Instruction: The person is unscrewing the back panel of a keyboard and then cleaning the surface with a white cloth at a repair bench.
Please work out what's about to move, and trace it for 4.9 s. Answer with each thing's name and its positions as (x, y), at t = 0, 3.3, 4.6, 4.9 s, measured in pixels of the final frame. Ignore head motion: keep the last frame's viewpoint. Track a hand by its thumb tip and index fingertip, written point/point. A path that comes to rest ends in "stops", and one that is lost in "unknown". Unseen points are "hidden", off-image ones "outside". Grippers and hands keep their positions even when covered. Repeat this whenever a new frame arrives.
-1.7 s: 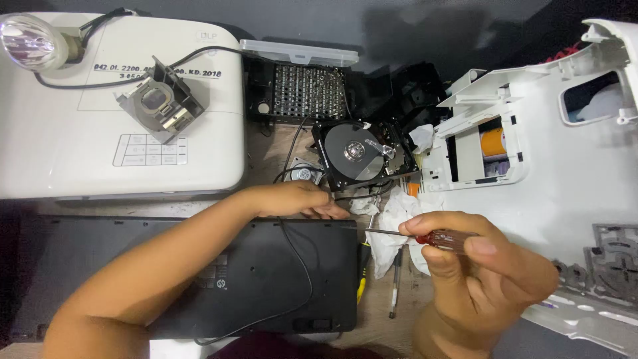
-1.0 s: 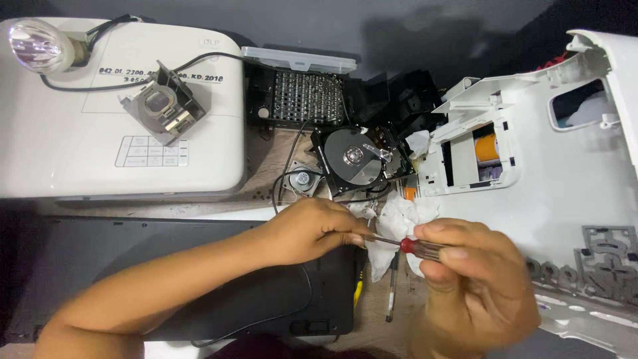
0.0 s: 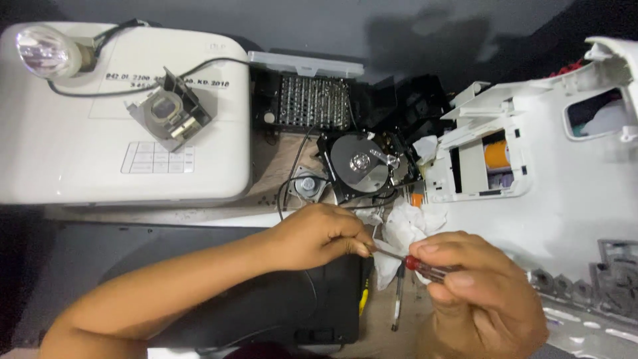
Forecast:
red-handled screwdriver: (412, 262) (413, 279) (383, 300) (386, 290)
left hand: (366, 255)/(372, 251) outside (350, 294)/(379, 254) (381, 293)/(387, 283)
right hand: (439, 287)/(450, 279) (425, 280)/(469, 270) (393, 322)/(429, 293) (403, 302)/(408, 282)

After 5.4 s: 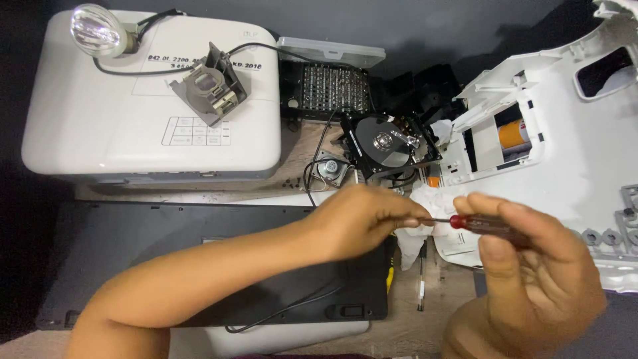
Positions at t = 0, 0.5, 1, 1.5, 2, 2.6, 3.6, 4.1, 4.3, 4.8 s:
red-handled screwdriver: (457, 221) (450, 233) (456, 219) (450, 217) (447, 217) (461, 213) (450, 230) (449, 225) (450, 228) (445, 222)
left hand: (410, 224)/(432, 219) (415, 236)/(408, 228) (416, 231)/(424, 217) (413, 227)/(416, 218) (412, 228)/(413, 219) (406, 224)/(418, 220) (404, 236)/(392, 225) (407, 239)/(392, 223) (398, 228)/(427, 222) (406, 229)/(411, 228)
right hand: (490, 237)/(505, 211) (466, 254)/(510, 226) (465, 225)/(540, 224) (458, 224)/(527, 220) (458, 231)/(517, 215) (479, 223)/(530, 206) (476, 244)/(505, 234) (478, 232)/(499, 225) (466, 246)/(501, 228) (470, 235)/(502, 213)

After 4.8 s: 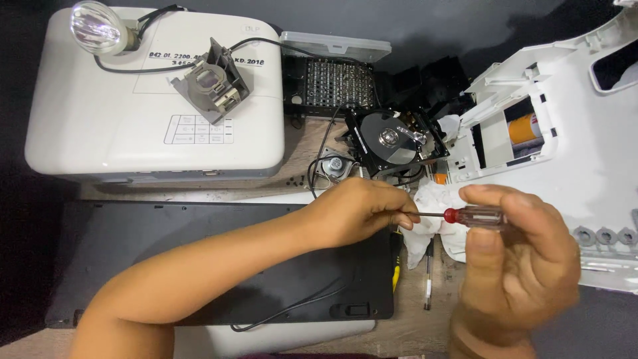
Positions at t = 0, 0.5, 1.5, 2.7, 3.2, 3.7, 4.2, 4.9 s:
red-handled screwdriver: (451, 215) (447, 212) (463, 209) (458, 211) (461, 213) (464, 216) (462, 224) (458, 224)
left hand: (410, 223)/(415, 222) (412, 231)/(408, 219) (408, 219)/(425, 211) (411, 222)/(407, 215) (411, 221)/(412, 219) (412, 223)/(412, 219) (413, 229)/(404, 222) (412, 231)/(393, 220)
right hand: (476, 228)/(510, 206) (467, 222)/(520, 206) (487, 213)/(534, 204) (496, 219)/(529, 192) (482, 222)/(522, 197) (470, 217)/(536, 199) (468, 233)/(534, 231) (464, 232)/(517, 219)

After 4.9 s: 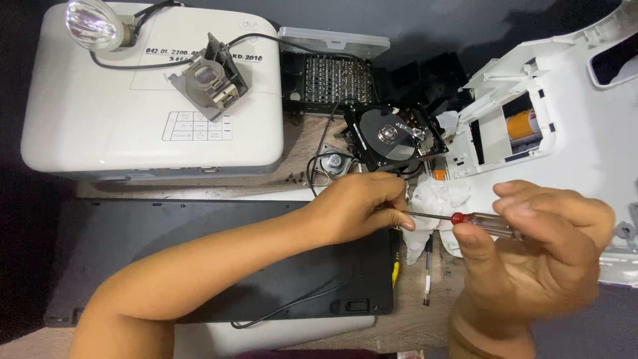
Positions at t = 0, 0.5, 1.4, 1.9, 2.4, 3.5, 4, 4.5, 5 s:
red-handled screwdriver: (459, 218) (462, 215) (452, 217) (454, 222) (494, 217) (428, 247) (431, 248) stops
left hand: (412, 227)/(392, 216) (417, 225)/(427, 210) (413, 222)/(406, 217) (415, 228)/(398, 215) (299, 198)/(291, 174) (127, 277)/(105, 240) (144, 279)/(126, 248) (199, 295)/(194, 278) (242, 315)/(234, 265)
right hand: (464, 227)/(517, 213) (471, 231)/(537, 212) (482, 231)/(527, 223) (478, 233)/(512, 227) (499, 202)/(499, 198) (432, 269)/(443, 258) (439, 269)/(444, 262) (442, 269)/(448, 261) (440, 267)/(449, 259)

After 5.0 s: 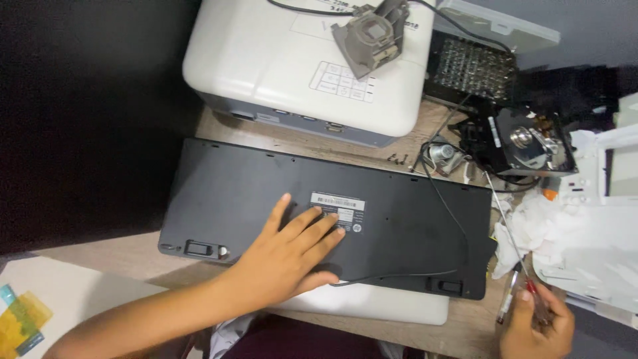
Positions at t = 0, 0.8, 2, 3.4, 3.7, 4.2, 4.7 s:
red-handled screwdriver: (524, 269) hidden (534, 279) (442, 287) (440, 288) (431, 288) (428, 282)
left hand: (338, 281)/(340, 232) (345, 292)/(349, 233) (346, 291)/(352, 236) (342, 291)/(353, 243) (342, 289)/(354, 243) (343, 288)/(355, 243) (348, 291)/(355, 234)
right hand: (527, 293)/(541, 288) (467, 269)/(478, 260) (547, 314)/(549, 279) outside/(478, 303) outside/(477, 304) (468, 321)/(454, 298) (475, 324)/(457, 294)

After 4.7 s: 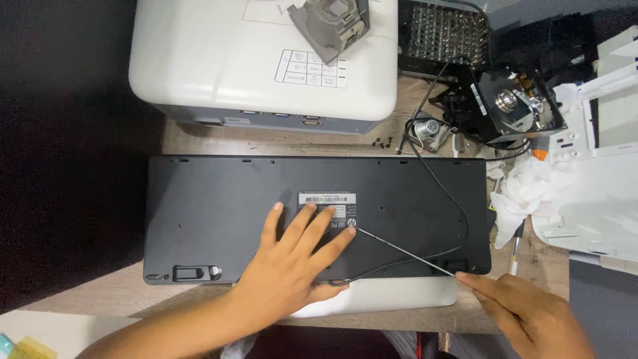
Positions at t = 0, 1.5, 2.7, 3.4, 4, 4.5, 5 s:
red-handled screwdriver: (431, 264) (423, 259) (512, 216) hidden hidden hidden (519, 190)
black HP keyboard: (318, 218) (318, 218) (313, 223) (334, 215) (353, 224) (365, 226) (389, 229)
left hand: (350, 290)/(348, 230) (354, 290)/(351, 231) (317, 289)/(317, 234) (219, 288)/(152, 242) (223, 294)/(168, 264) (236, 293)/(195, 267) (245, 289)/(210, 260)
right hand: (483, 299)/(461, 271) (470, 294)/(449, 269) (501, 246)/(499, 221) (526, 215)/(516, 205) unknown

